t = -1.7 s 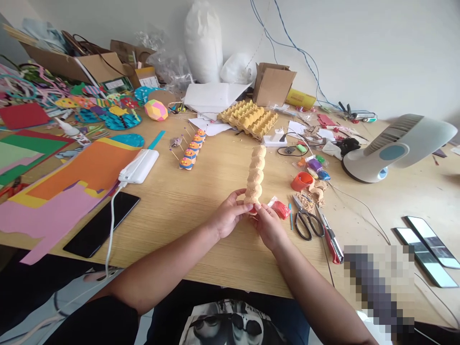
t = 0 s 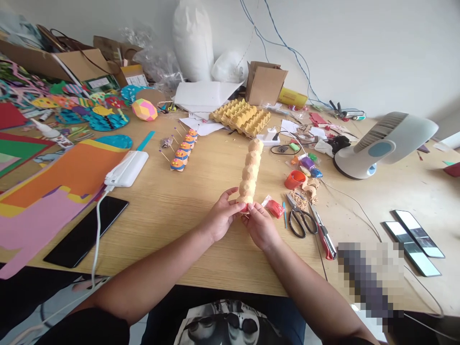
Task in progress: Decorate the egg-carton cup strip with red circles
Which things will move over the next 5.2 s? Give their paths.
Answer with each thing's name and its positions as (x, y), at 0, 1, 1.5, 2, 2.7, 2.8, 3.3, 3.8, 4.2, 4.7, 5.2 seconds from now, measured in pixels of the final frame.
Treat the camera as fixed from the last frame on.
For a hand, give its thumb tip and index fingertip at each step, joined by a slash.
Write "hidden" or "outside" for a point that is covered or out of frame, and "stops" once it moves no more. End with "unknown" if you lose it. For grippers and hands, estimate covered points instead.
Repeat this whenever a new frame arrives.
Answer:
peach egg-carton cup strip: (250, 172) (249, 180) (250, 182) (247, 181) (238, 181) stops
small plastic bag of red clay: (273, 207) (273, 207) (273, 207) (273, 207) (262, 204) (257, 207) (254, 211) (253, 211) (253, 212) (251, 205) (253, 206)
left hand: (244, 204)/(238, 191) (244, 203)/(238, 188) (244, 202)/(238, 189) (246, 203)/(242, 193) (237, 205)/(237, 195) (239, 202)/(238, 194) (244, 202)/(246, 206) (244, 202)/(244, 209) (246, 208)/(244, 214) (250, 215)/(252, 221) (244, 211)/(244, 218)
right hand: (249, 204)/(247, 208) (255, 203)/(248, 203) (250, 205)/(249, 207) (249, 204)/(247, 209) (252, 207)/(259, 194) (245, 211)/(254, 196) (239, 216)/(247, 201) (239, 218)/(245, 201) (239, 219)/(244, 201) (243, 215)/(252, 218) (251, 212)/(251, 221)

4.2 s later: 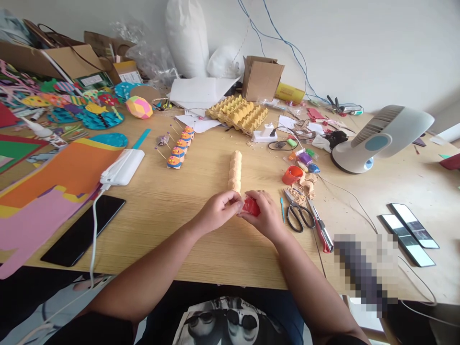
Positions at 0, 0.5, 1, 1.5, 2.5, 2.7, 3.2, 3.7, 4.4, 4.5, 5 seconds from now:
small piece of red clay: hidden hidden hidden hidden hidden hidden hidden hidden (237, 196) (217, 178) (237, 195)
left hand: (243, 202)/(242, 209) (247, 210)/(249, 216) (241, 205)/(241, 213) (241, 203)/(237, 199) (245, 206)/(248, 197) (245, 207)/(247, 200) (247, 211)/(250, 200) (245, 208)/(247, 205) (233, 195)/(234, 195) (220, 182)/(221, 182) (243, 207)/(241, 194)
right hand: (236, 214)/(241, 196) (240, 210)/(249, 212) (249, 207)/(248, 215) (242, 208)/(245, 206) (246, 208)/(247, 200) (246, 209)/(247, 203) (249, 211)/(252, 204) (244, 210)/(245, 205) (251, 201)/(244, 208) (257, 196)/(248, 204) (251, 201)/(242, 204)

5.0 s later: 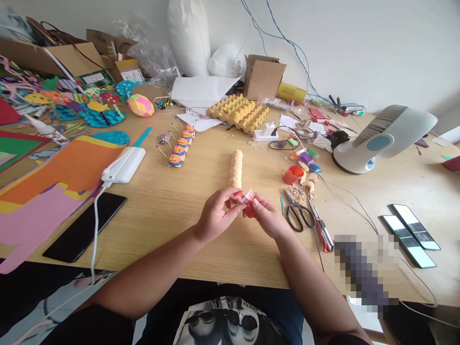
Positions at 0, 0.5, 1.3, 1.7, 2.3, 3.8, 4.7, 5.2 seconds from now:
peach egg-carton cup strip: (236, 173) (236, 173) (236, 173) (236, 173) (236, 173) (240, 181) stops
small plastic bag of red clay: (249, 205) (248, 201) (254, 204) hidden hidden hidden hidden (278, 207)
small piece of red clay: (238, 194) (242, 195) (238, 188) (236, 185) (248, 200) (251, 201) (251, 201) (247, 203)
left hand: (243, 206)/(242, 193) (244, 206)/(247, 192) (246, 206)/(241, 186) (239, 193)/(238, 185) (227, 184)/(251, 203) (246, 208)/(247, 196) (242, 198)/(245, 191) (245, 205)/(247, 205)
right hand: (252, 199)/(243, 203) (248, 200)/(241, 201) (247, 202)/(246, 207) (263, 197)/(262, 203) (245, 204)/(242, 197) (252, 194)/(251, 205) (252, 193)/(255, 214) (251, 196)/(247, 214)

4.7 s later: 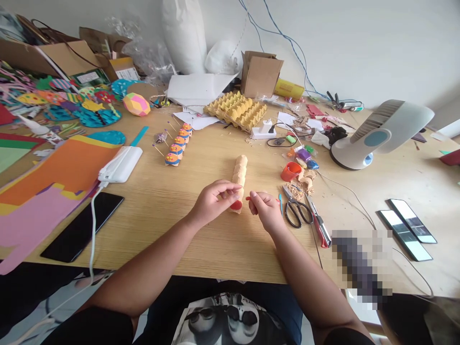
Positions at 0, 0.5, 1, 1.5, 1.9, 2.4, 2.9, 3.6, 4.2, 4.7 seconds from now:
small piece of red clay: (248, 198) (244, 200) (243, 200) (242, 198) (242, 200) (241, 196) stops
left hand: (239, 196)/(242, 188) (242, 202)/(244, 202) (242, 202)/(246, 197) (240, 200)/(244, 198) (241, 200)/(244, 199) (238, 194)/(240, 189) (232, 190)/(229, 180) (238, 188)/(235, 187) stops
right hand: (249, 190)/(253, 211) (248, 193)/(244, 211) (246, 195)/(245, 209) (243, 198)/(242, 205) (243, 198)/(242, 205) (244, 195)/(243, 199) (241, 194)/(240, 194) (240, 196)/(241, 196) (238, 198)/(241, 198) (241, 193)/(245, 194)

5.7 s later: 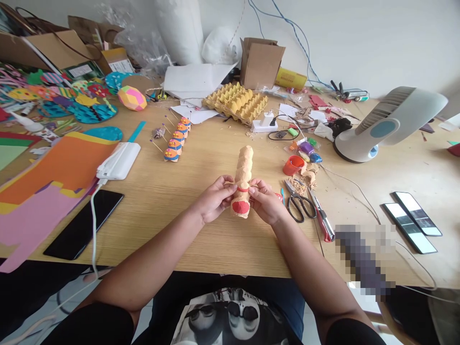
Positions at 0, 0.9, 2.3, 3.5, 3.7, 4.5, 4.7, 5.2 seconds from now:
left hand: (240, 185)/(232, 183) (239, 184)/(232, 182) (245, 192)/(235, 180) (243, 192)/(244, 183) (244, 193)/(243, 185) (245, 191)/(240, 189) (244, 189)/(240, 189) (246, 196)/(245, 183)
right hand: (249, 188)/(253, 186) (250, 188)/(254, 188) (251, 194)/(257, 178) (248, 194)/(248, 185) (247, 194)/(248, 186) (245, 194)/(248, 192) (246, 192)/(248, 191) (247, 192)/(249, 186)

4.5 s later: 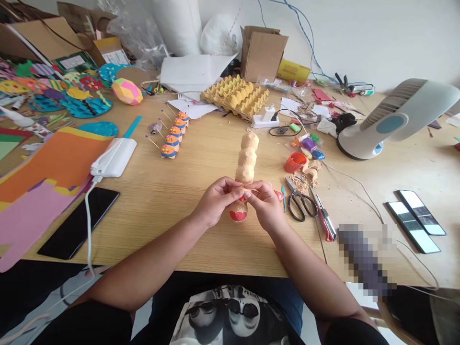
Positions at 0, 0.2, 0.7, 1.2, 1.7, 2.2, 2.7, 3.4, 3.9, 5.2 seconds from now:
left hand: (244, 190)/(240, 187) (243, 188)/(240, 187) (246, 195)/(245, 181) (245, 194)/(243, 181) (243, 189)/(243, 180) (240, 187)/(241, 178) (240, 186)/(233, 178) (243, 190)/(231, 179) (240, 188)/(229, 179) (243, 193)/(234, 178)
right hand: (244, 192)/(247, 190) (246, 191)/(247, 190) (247, 191)/(249, 184) (247, 191)/(248, 183) (247, 191)/(248, 182) (249, 190)/(249, 179) (253, 189)/(256, 185) (250, 191)/(253, 184) (249, 191)/(252, 185) (253, 191)/(255, 185)

